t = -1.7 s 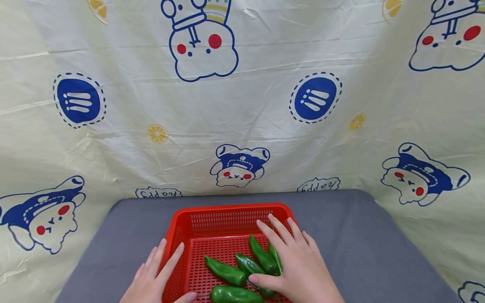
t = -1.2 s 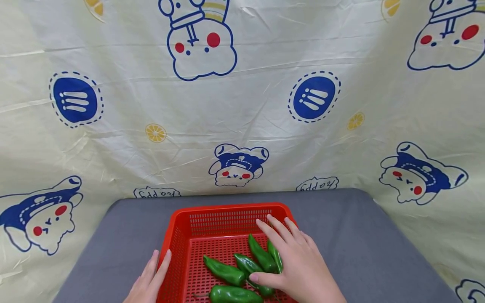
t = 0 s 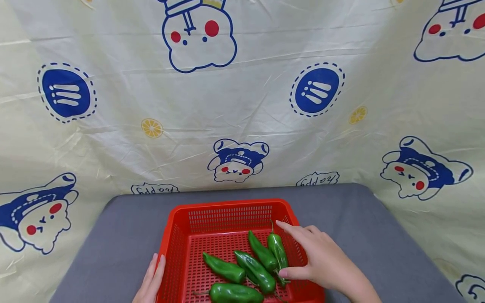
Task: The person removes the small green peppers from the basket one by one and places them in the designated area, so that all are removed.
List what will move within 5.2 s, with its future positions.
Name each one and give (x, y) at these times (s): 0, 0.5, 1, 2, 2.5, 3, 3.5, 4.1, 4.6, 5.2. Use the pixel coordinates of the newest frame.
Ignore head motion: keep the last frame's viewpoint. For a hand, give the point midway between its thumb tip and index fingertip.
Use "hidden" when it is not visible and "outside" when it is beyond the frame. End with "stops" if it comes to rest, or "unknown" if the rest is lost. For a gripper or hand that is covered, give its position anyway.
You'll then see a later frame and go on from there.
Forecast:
light green pepper: (278, 253) (278, 253) (278, 253) (274, 254) (271, 256) (268, 251) (271, 240) (276, 223) (298, 217) (322, 219)
right hand: (282, 244) (277, 247) (274, 253) (271, 263) (270, 265) (268, 261) (268, 250) (273, 229) (297, 220) (321, 219)

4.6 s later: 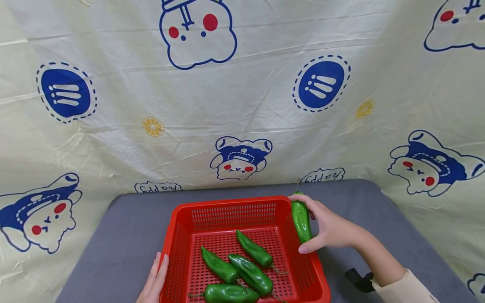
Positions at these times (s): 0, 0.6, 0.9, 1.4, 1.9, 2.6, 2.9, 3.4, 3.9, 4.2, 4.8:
light green pepper: (301, 219) (326, 220) (331, 229) (330, 235) (331, 235) (327, 233) stops
right hand: (301, 219) (326, 217) (331, 223) (328, 234) (329, 233) (327, 210) (310, 205) (278, 216) (262, 233) (259, 241) (257, 253)

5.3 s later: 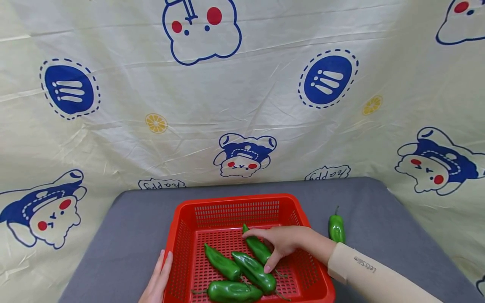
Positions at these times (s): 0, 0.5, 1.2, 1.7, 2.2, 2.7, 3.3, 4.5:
slim green pepper: (258, 247) (260, 248) (259, 240) (260, 229) (282, 220) (322, 216) (357, 226) (356, 239)
right hand: (261, 250) (262, 251) (260, 243) (262, 231) (283, 220) (323, 215) (358, 222) (357, 233)

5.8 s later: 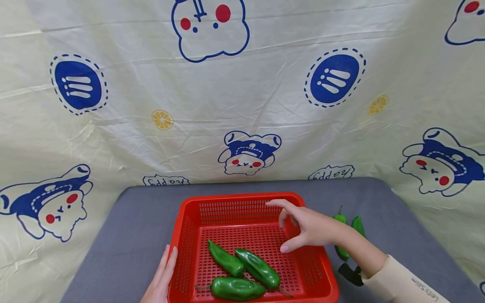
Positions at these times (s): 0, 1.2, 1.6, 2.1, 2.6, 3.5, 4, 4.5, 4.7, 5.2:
large dark green pepper: (258, 268) (258, 268) (259, 269) (261, 267) (264, 267) (266, 249) (283, 225) (317, 222) (332, 224) (347, 228)
right hand: (281, 221) (263, 267) (264, 272) (266, 271) (267, 271) (267, 248) (285, 225) (319, 218) (334, 221) (348, 225)

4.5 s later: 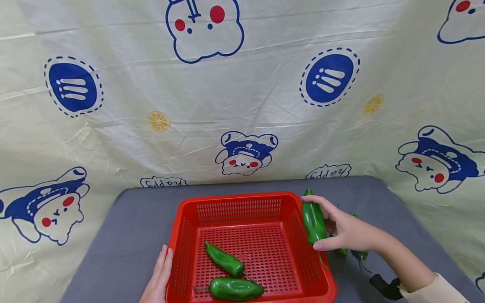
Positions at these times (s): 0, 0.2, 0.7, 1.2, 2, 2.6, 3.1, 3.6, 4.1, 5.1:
large dark green pepper: (314, 221) (332, 223) (349, 226) (328, 214) (311, 212) (308, 216) stops
right hand: (316, 217) (331, 219) (345, 223) (325, 211) (311, 215) (318, 207) (318, 197) (305, 195) (282, 207) (251, 221)

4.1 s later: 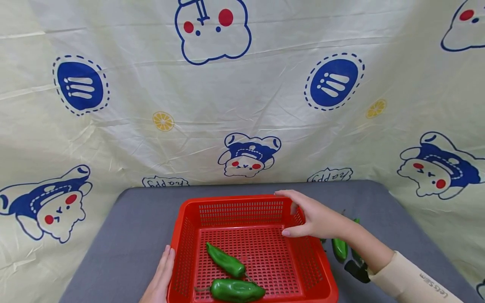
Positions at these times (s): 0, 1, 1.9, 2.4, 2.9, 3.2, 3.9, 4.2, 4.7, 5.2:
small pointed green pepper: (226, 262) (226, 262) (226, 262) (225, 262) (225, 261) (225, 263) (229, 254) (229, 234) (244, 211) (282, 199)
right hand: (285, 209) (254, 222) (230, 248) (228, 261) (229, 262) (230, 266) (232, 260) (229, 239) (243, 214) (282, 199)

